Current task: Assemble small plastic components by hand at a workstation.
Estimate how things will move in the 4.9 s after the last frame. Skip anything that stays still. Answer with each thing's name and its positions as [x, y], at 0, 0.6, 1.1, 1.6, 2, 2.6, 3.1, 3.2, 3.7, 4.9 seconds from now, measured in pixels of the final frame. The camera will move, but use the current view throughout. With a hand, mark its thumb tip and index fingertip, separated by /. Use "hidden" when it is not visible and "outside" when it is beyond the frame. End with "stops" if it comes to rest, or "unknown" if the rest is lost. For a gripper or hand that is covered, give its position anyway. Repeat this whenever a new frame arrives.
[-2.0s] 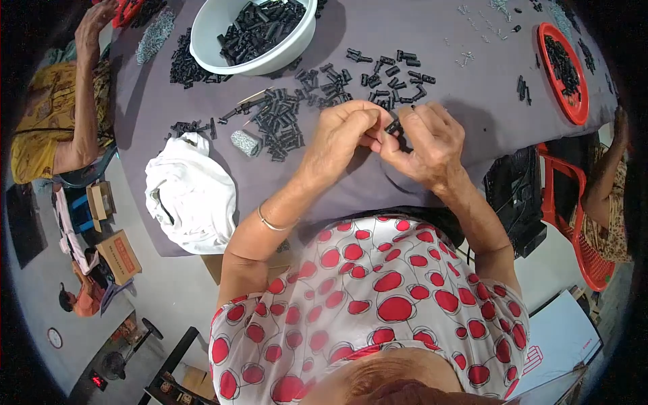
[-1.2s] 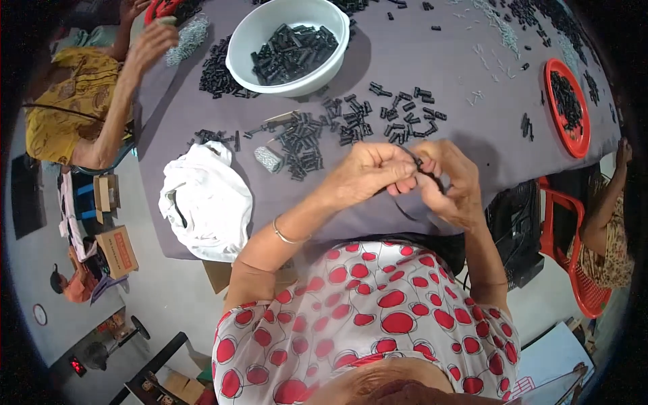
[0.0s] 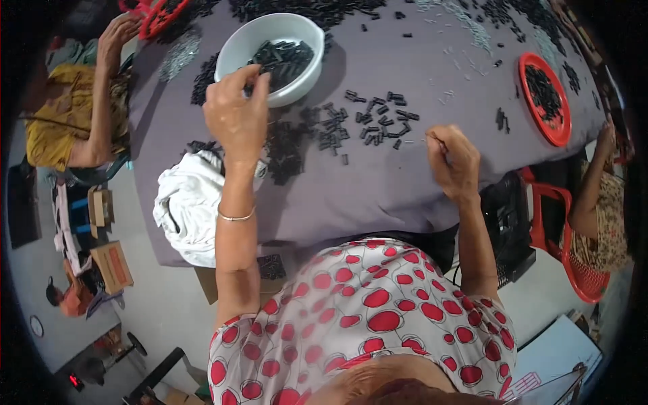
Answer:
black plastic clip body: [411, 115] [418, 116] [390, 150] [384, 178] [382, 159] [385, 157] [387, 159] [385, 160] [379, 148] [384, 150]
thin metal pin: hidden hidden hidden hidden [426, 143] [406, 154] [391, 158] hidden hidden hidden
left hand: [265, 77]/[256, 70] [388, 170]/[389, 163] [385, 161]/[385, 151] [378, 177]/[381, 175] [374, 162]/[378, 160] [379, 161]/[383, 158] [380, 161]/[383, 158] [380, 159]/[383, 157] [371, 150]/[378, 146] [374, 153]/[381, 151]
right hand: [433, 139]/[433, 136] [424, 125]/[424, 117] [406, 160]/[406, 146] [392, 190]/[391, 178] [431, 153]/[433, 144] [415, 156]/[416, 150] [400, 165]/[401, 157] [399, 166]/[398, 158] [413, 159]/[407, 146] [404, 152]/[399, 140]

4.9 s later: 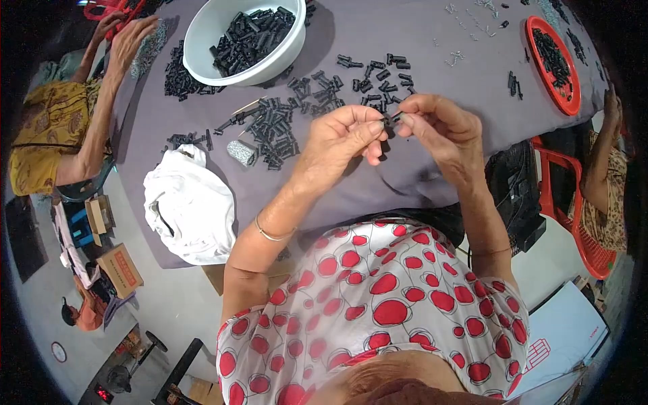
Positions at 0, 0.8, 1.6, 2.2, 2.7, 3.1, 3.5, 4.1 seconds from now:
black plastic clip body: [387, 122] [384, 118] [376, 112] [376, 112] [378, 120] [376, 118] [376, 120] [382, 131]
small black plastic lever: [397, 117] [389, 116] [381, 112] [380, 113] hidden hidden hidden hidden
left hand: [374, 124]/[381, 120] [374, 123]/[378, 117] [365, 118]/[372, 116] [360, 116]/[373, 112] [372, 123]/[381, 124] [371, 121]/[378, 124] [373, 124]/[378, 127] [358, 117]/[372, 121]
right hand: [409, 120]/[402, 108] [397, 120]/[399, 109] [384, 121]/[387, 108] [376, 129]/[384, 104] [378, 135]/[379, 112] [373, 140]/[377, 109] [373, 141]/[380, 116] [381, 133]/[394, 134]

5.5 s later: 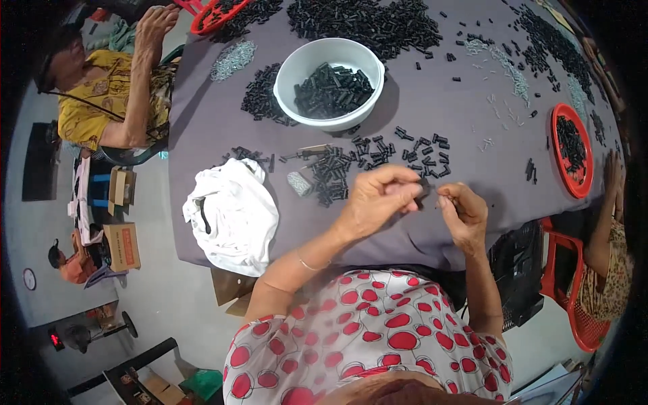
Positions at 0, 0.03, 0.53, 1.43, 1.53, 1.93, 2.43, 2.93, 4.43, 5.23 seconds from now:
black plastic clip body: [422, 183] [417, 177] [315, 85] hidden hidden hidden hidden hidden hidden hidden
black plastic clip body: [443, 155] [443, 155] [443, 155] [441, 154] [441, 166] [429, 191] stops
left hand: [414, 192]/[417, 185] [409, 184]/[411, 175] [316, 88]/[307, 77] [421, 189]/[424, 181] [420, 185]/[422, 175] [419, 186]/[424, 181] [416, 180]/[422, 185] [413, 182]/[425, 185] [410, 180]/[419, 182] [414, 183]/[424, 185]
right hand: [440, 199]/[440, 193] [442, 199]/[443, 193] [480, 170]/[483, 161] [451, 160]/[451, 153] [448, 173]/[449, 164] [437, 197]/[436, 186] [435, 195]/[439, 184] [436, 197]/[442, 186] [465, 184]/[467, 180] [437, 197]/[439, 185]

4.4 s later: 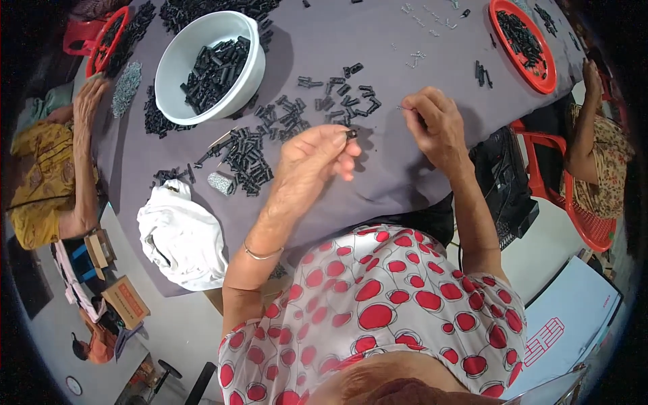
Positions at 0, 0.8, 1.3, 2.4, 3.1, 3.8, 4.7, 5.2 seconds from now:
black plastic clip body: [350, 134] [358, 134] [375, 158] [363, 143] [351, 135] stops
left hand: [335, 134]/[349, 132] [342, 135]/[356, 132] [359, 155]/[374, 155] [350, 145]/[362, 144] [339, 139]/[351, 136] [343, 141]/[353, 136] stops
right hand: [407, 114]/[409, 109] [373, 142]/[369, 128] [382, 164]/[378, 147] [375, 84]/[372, 78] [383, 123]/[378, 114] [377, 130]/[374, 122] [371, 131]/[375, 128] [368, 132]/[370, 130]

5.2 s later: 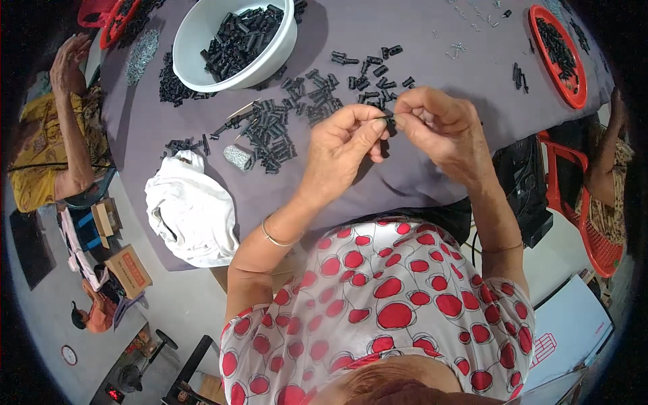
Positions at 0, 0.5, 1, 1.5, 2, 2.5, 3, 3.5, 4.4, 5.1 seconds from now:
black plastic clip body: [390, 122] [379, 107] [382, 111] [383, 117] [381, 118] [386, 126] [394, 136] [391, 116] hidden hidden
left hand: [378, 124]/[385, 123] [364, 111]/[376, 110] [364, 114]/[381, 109] [374, 119]/[384, 119] [376, 123]/[384, 125] [361, 113]/[379, 120] [379, 128]/[387, 131] [381, 123]/[380, 112] [307, 77]/[304, 66] [395, 157]/[398, 149]
right hand: [403, 119]/[406, 117] [387, 122]/[389, 100] [381, 125]/[388, 96] [380, 133]/[382, 107] [379, 138]/[383, 114] [388, 130]/[393, 119] [386, 136]/[393, 123] [420, 123]/[417, 109] [413, 122]/[409, 113] [418, 79]/[415, 72]

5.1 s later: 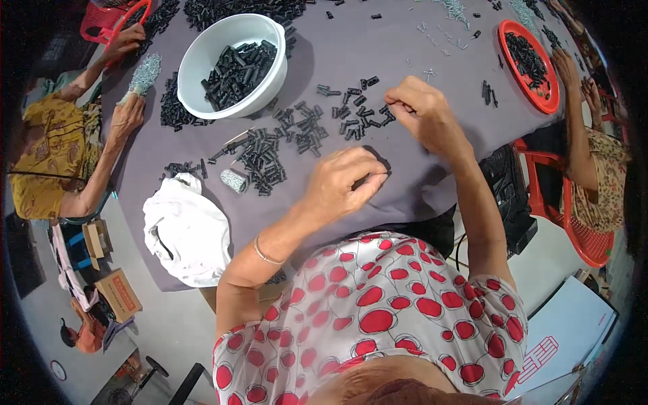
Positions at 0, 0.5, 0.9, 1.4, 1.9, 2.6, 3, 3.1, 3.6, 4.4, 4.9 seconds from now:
black plastic clip body: [370, 82] [370, 82] [370, 82] [370, 82] [370, 82] [381, 85] [363, 131] [359, 134] [345, 133] [363, 144] [370, 150]
left hand: [376, 178]/[378, 170] [356, 158]/[358, 149] [358, 160]/[360, 152] [362, 164]/[364, 157] [370, 180]/[372, 170] [370, 167]/[371, 158] [357, 147]/[353, 137] [356, 147]/[352, 134] [344, 142]/[345, 132] [357, 151]/[361, 137] [361, 155]/[364, 142]
right hand: [395, 105]/[391, 99] [390, 122]/[388, 115] [443, 80]/[443, 74] [419, 130]/[416, 121] [426, 119]/[426, 110] [388, 93]/[385, 84] [375, 140]/[378, 128] [371, 143]/[373, 133] [391, 143]/[393, 137] [410, 134]/[412, 127] [391, 152]/[386, 145]

